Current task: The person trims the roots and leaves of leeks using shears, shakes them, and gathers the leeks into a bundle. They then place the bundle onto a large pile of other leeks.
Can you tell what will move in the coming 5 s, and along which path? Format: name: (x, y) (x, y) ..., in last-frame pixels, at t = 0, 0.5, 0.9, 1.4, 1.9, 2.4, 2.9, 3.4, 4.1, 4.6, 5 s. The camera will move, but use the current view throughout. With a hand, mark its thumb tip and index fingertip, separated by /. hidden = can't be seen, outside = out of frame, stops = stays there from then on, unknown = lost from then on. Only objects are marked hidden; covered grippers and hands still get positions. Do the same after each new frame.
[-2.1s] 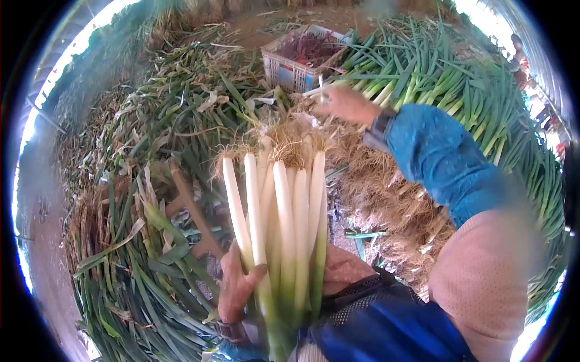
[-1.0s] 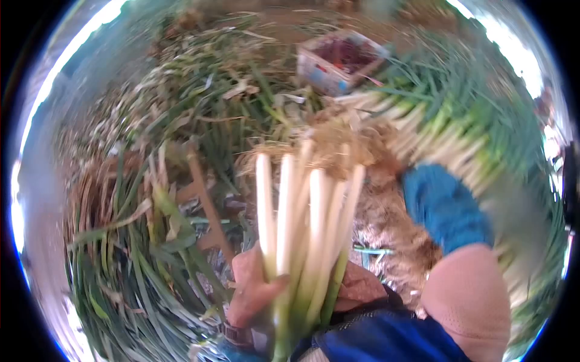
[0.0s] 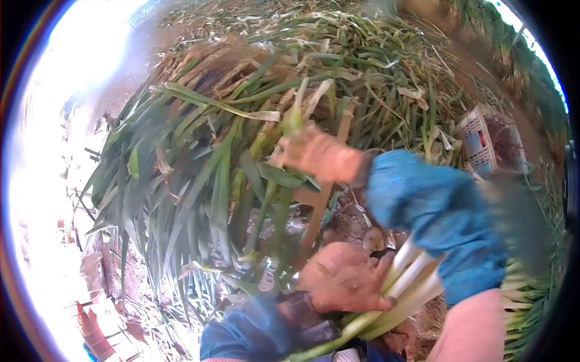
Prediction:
bundle of peeled leeks: (385, 303) (381, 303) (384, 301) (362, 295) (368, 264) (360, 283) (361, 281) (353, 289) (402, 305) hidden outside
handful of loose leek leaves: (285, 163) (303, 192) (374, 71) hidden hidden hidden hidden hidden hidden hidden hidden
left hand: (390, 295)/(384, 259) (381, 292)/(384, 248) (377, 288)/(382, 253) (393, 306)/(399, 274) outside (405, 355)/(411, 358) (401, 357)/(410, 338) (433, 287)/(440, 270) (509, 287)/(515, 272) unknown
right hand: (312, 170)/(279, 150) (289, 216)/(287, 211) (417, 29)/outside (398, 289)/(409, 267) (416, 270)/(417, 260) (432, 268)/(433, 252) (446, 291)/(437, 281) (420, 312)/(412, 291) (452, 361)/(470, 315) unknown

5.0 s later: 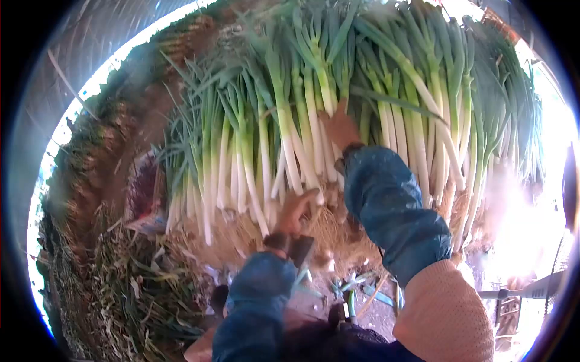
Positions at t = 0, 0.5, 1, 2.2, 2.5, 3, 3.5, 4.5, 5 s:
bundle of peeled leeks: (313, 104) (307, 108) (302, 109) (312, 121) (312, 121) (312, 121) (312, 121) hidden hidden
left hand: (311, 202)/(314, 190) (302, 255)/(293, 240) (224, 280)/(224, 276) (301, 130)/(275, 110) (263, 159)/(245, 139) outside/(193, 361) outside outside outside
right hand: (320, 113)/(348, 100) (314, 122)/(339, 98) (295, 175)/(304, 150) (295, 78)/(295, 62) (292, 78)/(292, 64) (249, 111)/(246, 90) (225, 240)/(230, 230) (261, 294)/(263, 288) (257, 297)/(260, 294)

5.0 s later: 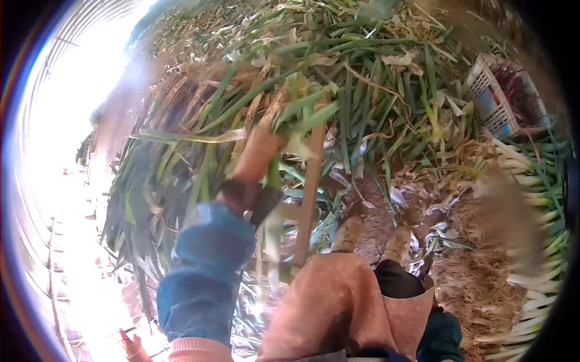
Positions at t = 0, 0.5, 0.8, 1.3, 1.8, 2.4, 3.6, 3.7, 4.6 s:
loose green leek leaves: (283, 136) (293, 78) hidden hidden hidden hidden hidden hidden hidden
metal leek trimming tool: hidden (519, 289) (241, 284) (210, 327) (200, 310) (198, 284) (242, 212) (238, 215) (254, 214)
single leek: hidden hidden hidden hidden hidden (159, 246) (218, 180) (221, 180) (229, 225)
left hand: (284, 134)/(283, 132) (304, 134)/(302, 121) (191, 249)/(225, 243) (194, 305)/(201, 301) (185, 297)/(196, 289) (232, 357)/(258, 350) (225, 187)/(221, 177) (229, 188)/(224, 182) (247, 235)/(247, 230)
right hand: (420, 284)/(421, 284) (530, 253)/(515, 254) (261, 321)/(268, 304) (222, 358)/(220, 332) (213, 337)/(207, 318) (214, 293)/(223, 296) (247, 240)/(256, 224) (245, 244)/(255, 228) (262, 239)/(273, 222)

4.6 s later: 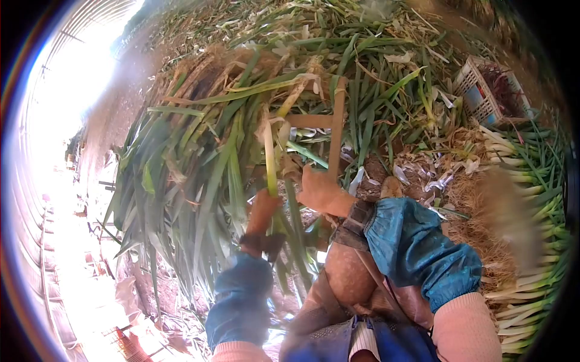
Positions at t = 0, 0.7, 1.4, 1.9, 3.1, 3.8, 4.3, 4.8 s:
metal leek trimming tool: (294, 172) (277, 155) (291, 150) (288, 182) (283, 177) (272, 167) (311, 142) (286, 173)
single leek: (272, 181) (279, 220) (296, 167) stops
single leek: hidden hidden (244, 139) (268, 176) (263, 178) (266, 217) (295, 166) (295, 166)
single leek: (280, 116) (280, 116) (280, 116) (280, 116) (280, 116) (280, 116) (280, 116) (264, 150)
left hand: (279, 199)/(276, 196) (288, 237)/(286, 230) (249, 167)/(240, 160) (297, 210)/(287, 203) (280, 184)/(269, 179) (282, 221)/(274, 210) (283, 163)/(273, 155) (264, 171)/(254, 165)
right hand: (302, 195)/(310, 180) (287, 181)/(296, 164) (303, 174)/(311, 154) (304, 204)/(309, 191) (300, 195)/(306, 179) (291, 186)/(299, 164) (318, 166)/(326, 150) (304, 193)/(310, 174)

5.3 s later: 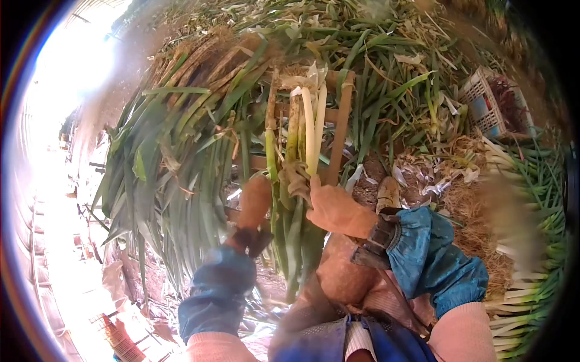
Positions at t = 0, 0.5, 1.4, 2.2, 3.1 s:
metal leek trimming tool: (297, 181) (295, 171) (313, 151) (299, 146) (306, 198)
single leek: (272, 167) (271, 164) (304, 182) (305, 204) (308, 174)
left hand: (271, 188)/(268, 188) (274, 167)/(271, 165) (307, 199)/(300, 190) (309, 219)/(302, 203) (289, 191)/(278, 187)
right hand: (313, 206)/(319, 183) (307, 195)/(313, 179) (328, 178)/(336, 160) (312, 166)/(321, 152) (323, 226)/(331, 206)

